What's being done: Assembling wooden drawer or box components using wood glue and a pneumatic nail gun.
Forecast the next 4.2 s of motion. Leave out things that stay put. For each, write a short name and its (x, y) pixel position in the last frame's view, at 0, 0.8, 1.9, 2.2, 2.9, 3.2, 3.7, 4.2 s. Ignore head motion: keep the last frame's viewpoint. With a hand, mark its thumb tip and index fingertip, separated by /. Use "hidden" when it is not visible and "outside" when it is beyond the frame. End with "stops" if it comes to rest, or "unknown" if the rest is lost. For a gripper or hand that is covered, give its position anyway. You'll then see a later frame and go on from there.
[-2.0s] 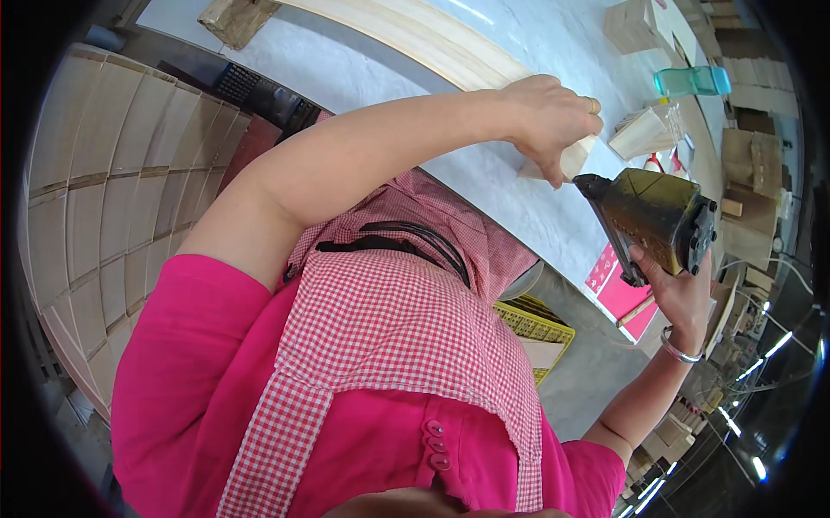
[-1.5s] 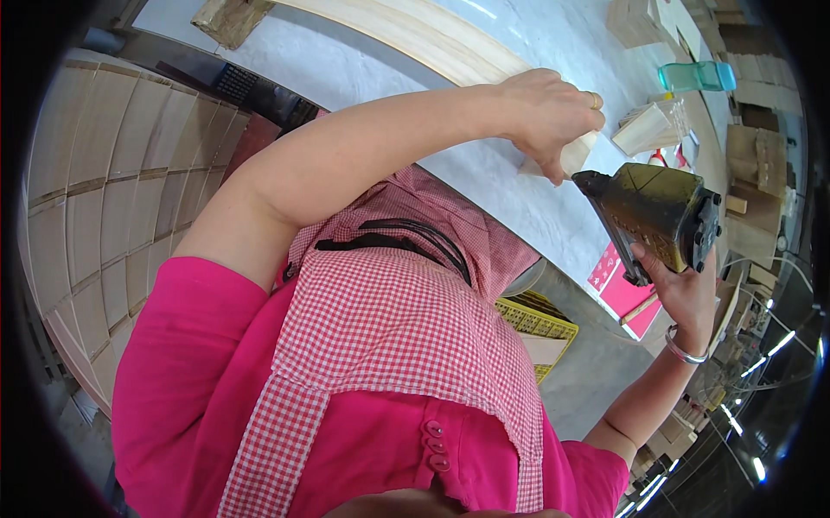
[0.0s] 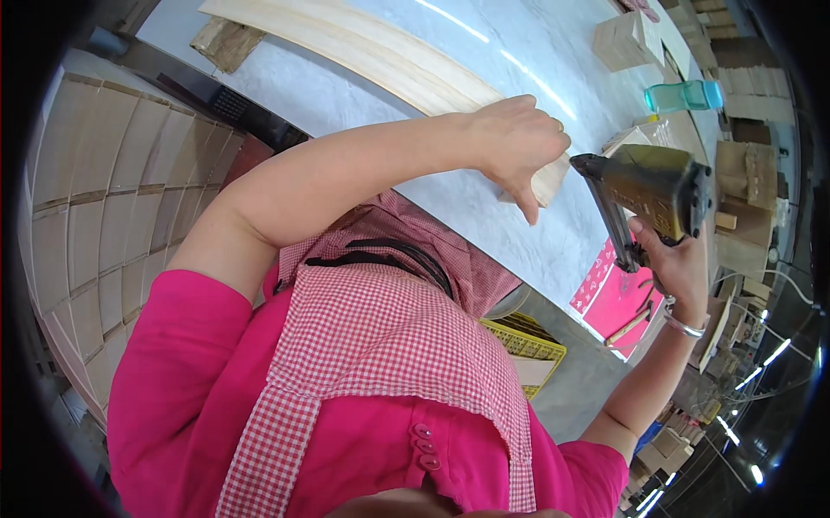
pneumatic nail gun: (648, 192) (628, 281) (629, 293) stops
long wooden plank with end piece: (389, 58) (340, 39) (456, 150) (452, 150) (444, 145) (446, 135) (494, 138) (525, 148)
small wooden end panel: hidden hidden (618, 150) (613, 199) (571, 285) (565, 266) (542, 222) (539, 219)
left hand: (524, 208)/(537, 152) (367, 57)/(365, 33) (366, 67)/(373, 70) (383, 121)/(387, 137) (531, 270)/(562, 237) (514, 250)/(547, 213) (530, 243)/(575, 201) (552, 249)/(600, 212)
right hand: (634, 219)/(648, 205) (609, 299)/(631, 293) (606, 158)/(634, 169) (607, 221)/(624, 212) (554, 283)/(576, 279) (546, 266)/(574, 254) (523, 227)/(564, 211) (516, 227)/(563, 211)

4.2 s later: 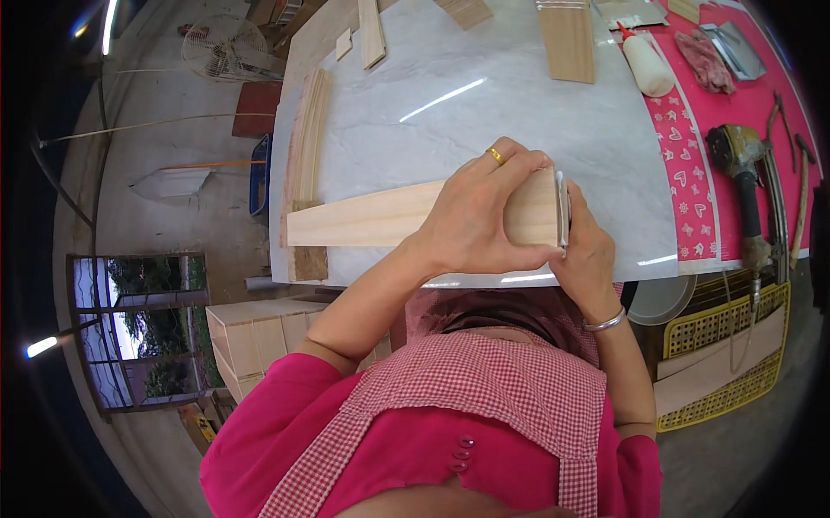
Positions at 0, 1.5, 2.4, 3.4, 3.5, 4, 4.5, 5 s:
pneumatic nail gun: (743, 171) (743, 171) (743, 171) (743, 171) (743, 171) (747, 153) (741, 137) (694, 220)
long wooden plank with end piece: (409, 215) (416, 219) (420, 219) (421, 218) (414, 222) (424, 197) (427, 185) (428, 185)
left hand: (542, 246)/(545, 163) (553, 249)/(548, 168) (550, 245)/(551, 164) (567, 241)/(561, 164) (562, 246)/(555, 169) (596, 234)/(585, 170) (602, 228)/(585, 161) (595, 241)/(578, 178)
right hand: (554, 235)/(573, 180) (555, 238)/(581, 162) (565, 254)/(572, 235) (622, 265)/(632, 253) (690, 221)/(691, 240) (751, 188)/(771, 170) (753, 208)/(772, 191) (721, 275)/(736, 197)

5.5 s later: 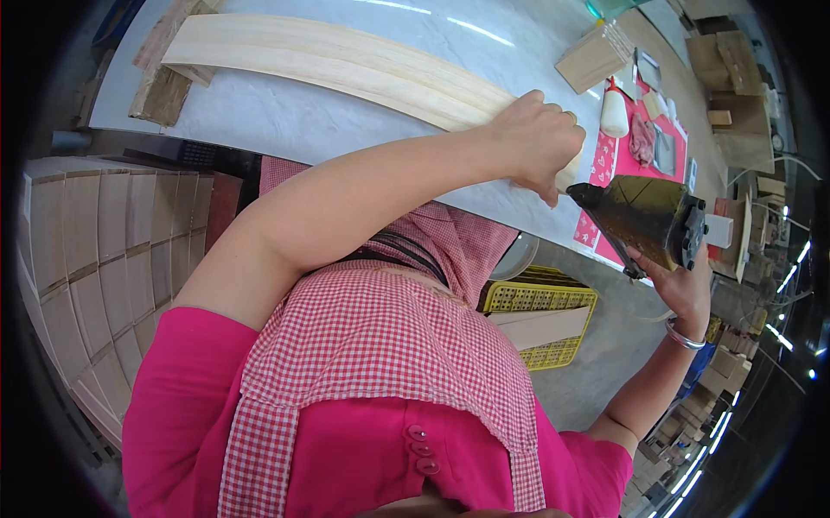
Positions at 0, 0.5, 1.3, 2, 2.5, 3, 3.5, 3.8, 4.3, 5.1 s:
pneumatic nail gun: (648, 220) (647, 213) (656, 165) (647, 197) (616, 250) stops
long wooden plank with end piece: (376, 67) (373, 66) (375, 83) (378, 103) (404, 128) (395, 126) (419, 130) (434, 138) (434, 138) (411, 132)
small wooden end panel: hidden hidden hidden (637, 94) (628, 184) (581, 196) (571, 214) (548, 208) (548, 208) (585, 192)
white glue bottle with red nozzle: (613, 111) (613, 111) (613, 111) (613, 111) (613, 111) (659, 132) (410, 67) (288, 93) (291, 70) (392, 57)
right hand: (634, 258)/(658, 221) (633, 247)/(657, 219) (639, 205)/(660, 185) (630, 229)/(649, 207) (616, 153)/(638, 150) (654, 120)/(657, 123) (435, 80)/(485, 44) (326, 109)/(370, 37) (332, 85)/(377, 22) (444, 79)/(496, 45)

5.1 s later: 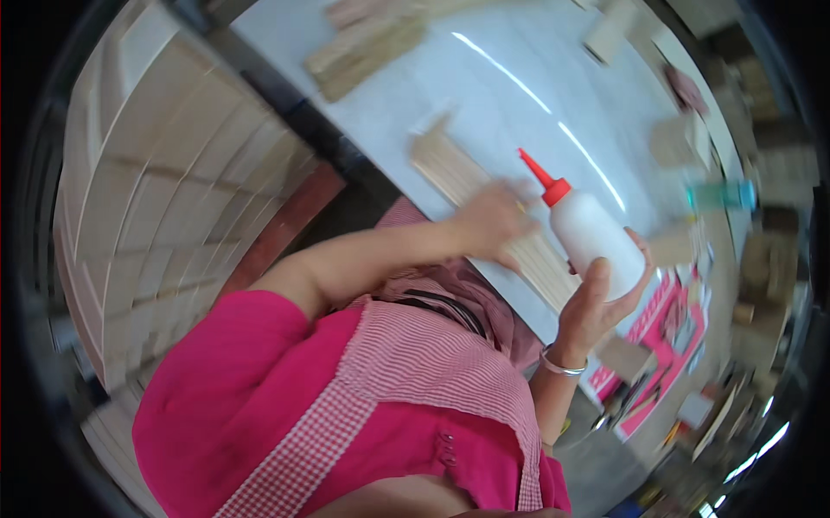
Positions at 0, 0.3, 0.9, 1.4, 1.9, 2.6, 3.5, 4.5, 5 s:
long wooden plank with end piece: (516, 240) (496, 194) (494, 203) stops
small wooden end panel: (625, 357) (633, 324) (621, 321) (621, 321) (621, 321) (621, 321) (621, 321) (621, 321) (607, 303)
white glue bottle with red nozzle: (595, 242) (669, 385) (642, 389) (653, 373) (665, 329) (673, 291) stops
long wooden plank: hidden hidden hidden hidden hidden outside (628, 168) (502, 152) (571, 234)
left hand: (517, 270)/(538, 225) (467, 197)/(499, 155) (483, 220)/(515, 187) (485, 219)/(516, 187) (471, 223)/(496, 187) (423, 3)/outside (535, 70)/(542, 71) (572, 319)/(621, 292) (587, 318)/(629, 281)
right hand: (599, 257)/(631, 237) (677, 401)/(685, 387) (646, 395)/(662, 386) (656, 374)/(673, 371) (666, 338)/(667, 347) (670, 318)/(673, 319) (692, 350)/(687, 317) (569, 334)/(611, 307) (557, 304)/(596, 275)

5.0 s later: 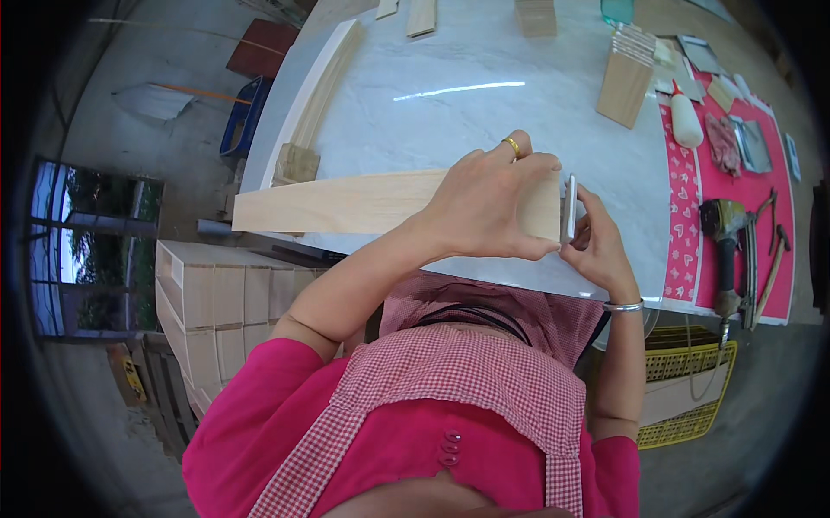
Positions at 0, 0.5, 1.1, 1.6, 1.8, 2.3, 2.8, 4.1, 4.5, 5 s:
pneumatic nail gun: (728, 236) (728, 236) (728, 236) (728, 236) (728, 236) (728, 236) (727, 227) (684, 227) (685, 221) (682, 161)
long wooden plank: (396, 203) (414, 193) (414, 190) (415, 192) (413, 192) (415, 187) (417, 183) (400, 180) stops
right hand: (558, 247)/(572, 188) (559, 247)/(570, 188) (559, 248)/(568, 191) (556, 251)/(566, 190) (554, 251)/(579, 191) (552, 278)/(568, 243) (717, 245)/(743, 228) (671, 275)/(691, 220) (673, 272)/(690, 218) (673, 214)/(687, 163)

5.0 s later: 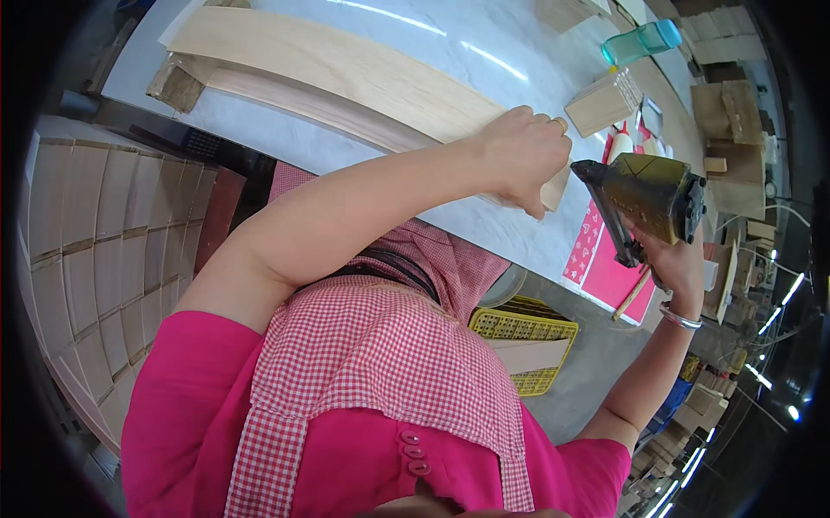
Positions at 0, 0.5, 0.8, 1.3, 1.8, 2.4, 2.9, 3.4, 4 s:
pneumatic nail gun: (646, 197) (644, 191) (649, 205) (663, 288) (677, 238) (647, 133) (610, 96) (611, 97) (613, 91)
long wooden plank with end piece: (350, 119) (350, 119) (350, 119) (413, 158) (484, 189) stops
long wooden plank: (373, 75) (375, 77) (378, 75) (435, 113) (492, 144) (483, 145) (480, 152) (486, 153) (480, 150)
left hand: (533, 207)/(540, 159) (531, 210)/(538, 162) (534, 229)/(549, 197) (440, 187)/(437, 167) (386, 188)/(402, 133) (422, 143)/(441, 65) (413, 110)/(440, 75) (438, 85)/(427, 95) (415, 145)/(443, 74)
right hand: (625, 226)/(645, 199) (627, 222)/(645, 188) (634, 229)/(654, 202) (639, 307)/(667, 282) (660, 266)/(679, 245) (628, 197)/(652, 135) (600, 164)/(601, 112) (604, 164)/(606, 117) (597, 159)/(603, 121)

